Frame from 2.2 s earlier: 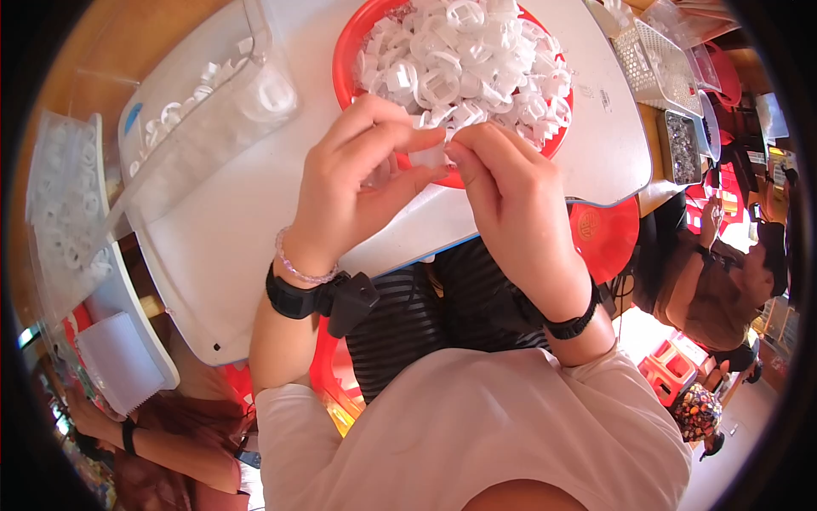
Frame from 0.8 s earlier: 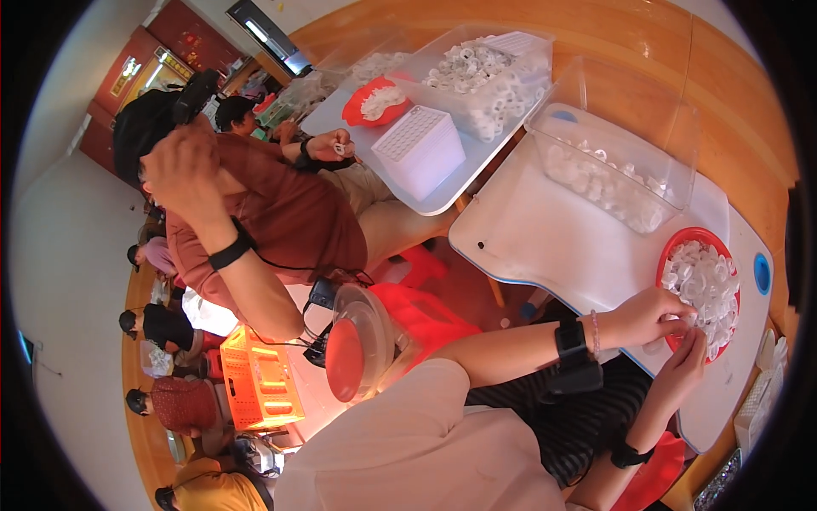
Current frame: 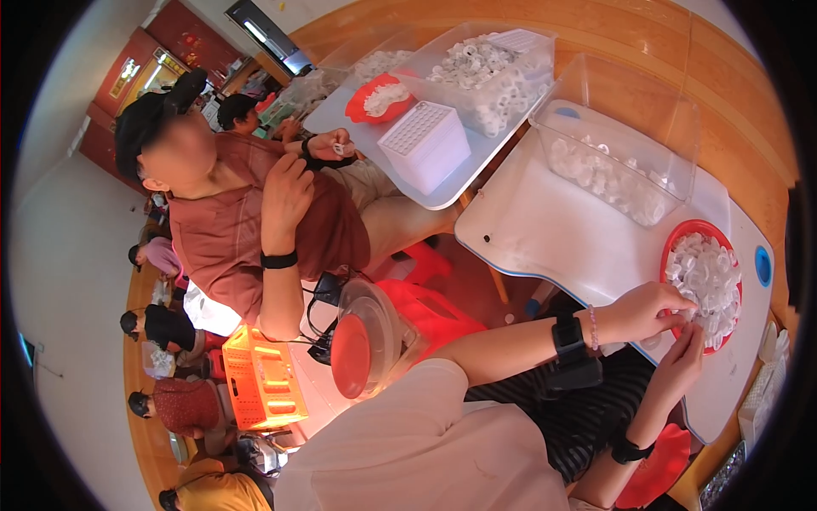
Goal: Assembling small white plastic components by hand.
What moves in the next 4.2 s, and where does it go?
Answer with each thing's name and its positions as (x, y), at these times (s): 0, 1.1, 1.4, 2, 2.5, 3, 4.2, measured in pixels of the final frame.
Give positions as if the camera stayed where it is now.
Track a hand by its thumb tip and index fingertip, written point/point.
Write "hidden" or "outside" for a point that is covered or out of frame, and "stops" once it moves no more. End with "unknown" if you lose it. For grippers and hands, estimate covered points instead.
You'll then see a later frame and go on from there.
white plastic cap component: (687, 314) (684, 317) (684, 316) (681, 317) (679, 319) hidden (623, 277)
white plastic cap component: hidden hidden hidden hidden hidden (618, 309) (609, 277)
left hand: (677, 326)/(692, 306) (673, 327)/(691, 308) (671, 327)/(690, 307) (669, 328)/(688, 310) (674, 333)/(688, 311) (641, 284)/(628, 303) (627, 287)/(630, 275)
right hand: (690, 327)/(689, 325) (688, 328)/(687, 327) (688, 328)/(686, 327) (687, 330)/(686, 327) (685, 334)/(682, 334) (694, 339)/(693, 344) (704, 331)/(706, 329)

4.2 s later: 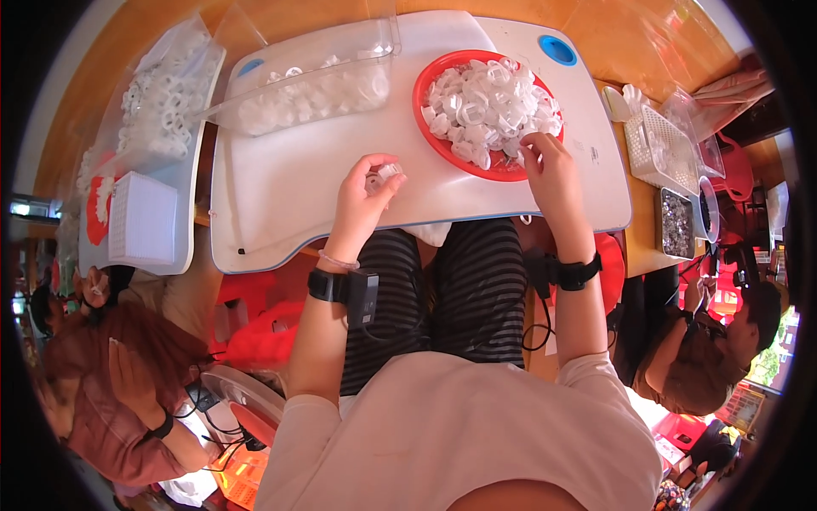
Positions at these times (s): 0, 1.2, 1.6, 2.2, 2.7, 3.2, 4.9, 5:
left hand: (400, 176)/(396, 162) (408, 163)/(401, 153) (409, 164)/(402, 152) (406, 173)/(404, 153) (403, 179)/(399, 154) (402, 183)/(395, 159) (406, 193)/(399, 169) (406, 193)/(399, 169)
right hand: (527, 148)/(527, 144) (514, 140)/(516, 130) (521, 152)/(522, 145) (446, 172)/(449, 169) (432, 179)/(435, 175) (429, 177)/(428, 167) (413, 174)/(417, 173) (412, 176)/(417, 174)

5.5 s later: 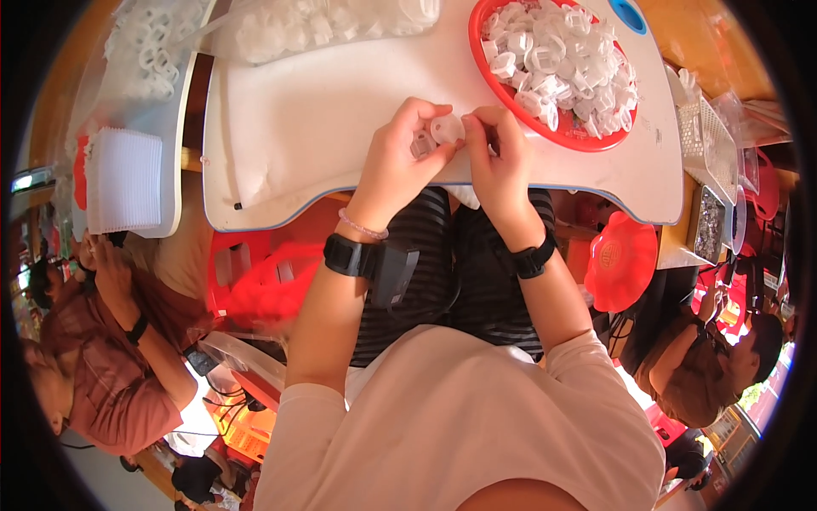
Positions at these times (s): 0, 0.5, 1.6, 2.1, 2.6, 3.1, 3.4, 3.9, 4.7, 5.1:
white plastic cap component: (447, 129) hidden (450, 136) (448, 141) (452, 149) (453, 147) (456, 151) stops
white plastic cap component: (423, 143) hidden (426, 153) (422, 161) (425, 166) (425, 162) (426, 167) (426, 169) stops
right hand: (463, 122)/(471, 120) (457, 128)/(466, 124) (460, 136)/(471, 131) (452, 152)/(469, 142) (466, 150)/(482, 142) (464, 147)/(479, 139) (464, 148)/(479, 140) (463, 150)/(479, 141) (472, 153)/(482, 144) (472, 151)/(485, 145)

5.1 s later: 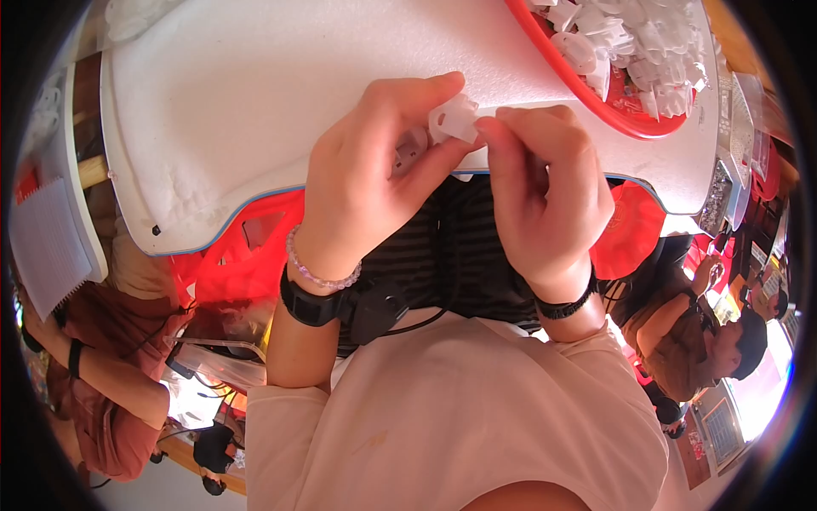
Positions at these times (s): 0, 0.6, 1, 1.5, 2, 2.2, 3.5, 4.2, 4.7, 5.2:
white plastic cap component: (453, 119) (457, 121) (468, 128) (463, 113) (466, 120) (467, 121) (381, 97) (477, 87) (537, 70) (515, 51)
white plastic cap component: (408, 151) (409, 149) (410, 148) (412, 145) (390, 138) (390, 140) hidden hidden hidden hidden
tiny metal spring: hidden hidden hidden (490, 133) (499, 119) (499, 117) hidden hidden hidden hidden
left hand: (442, 142)/(437, 84) (445, 141)/(443, 84) (445, 145)/(462, 92) (442, 138)/(457, 72) (445, 153)/(467, 81) (451, 154)/(475, 78) (369, 67)/(412, 70) (501, 103)/(504, 57) (534, 90)/(550, 44) (523, 61)/(541, 24)
right hand: (480, 127)/(506, 125) (487, 137)/(505, 127) (482, 141)/(505, 136) (490, 145)/(510, 116) (499, 136)/(519, 119) (504, 135)/(517, 122) (635, 78)/(640, 69) (636, 87)/(639, 86) (584, 113)/(607, 100) (558, 76)/(572, 51)

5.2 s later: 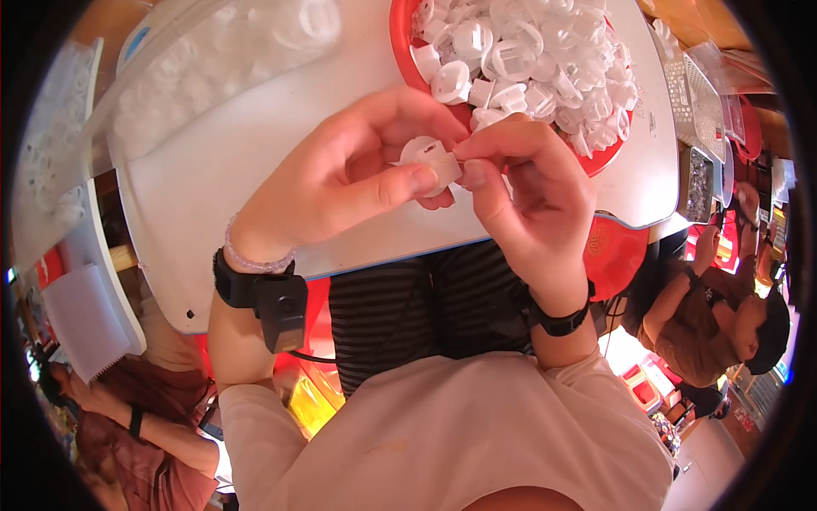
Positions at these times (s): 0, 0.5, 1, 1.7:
left hand: (432, 175)/(449, 129) (432, 190)/(449, 141) (438, 193)/(454, 141) (431, 207)/(454, 152)
right hand: (469, 170)/(471, 151) (477, 180)/(475, 169) (469, 187)/(476, 176) (479, 198)/(473, 178)

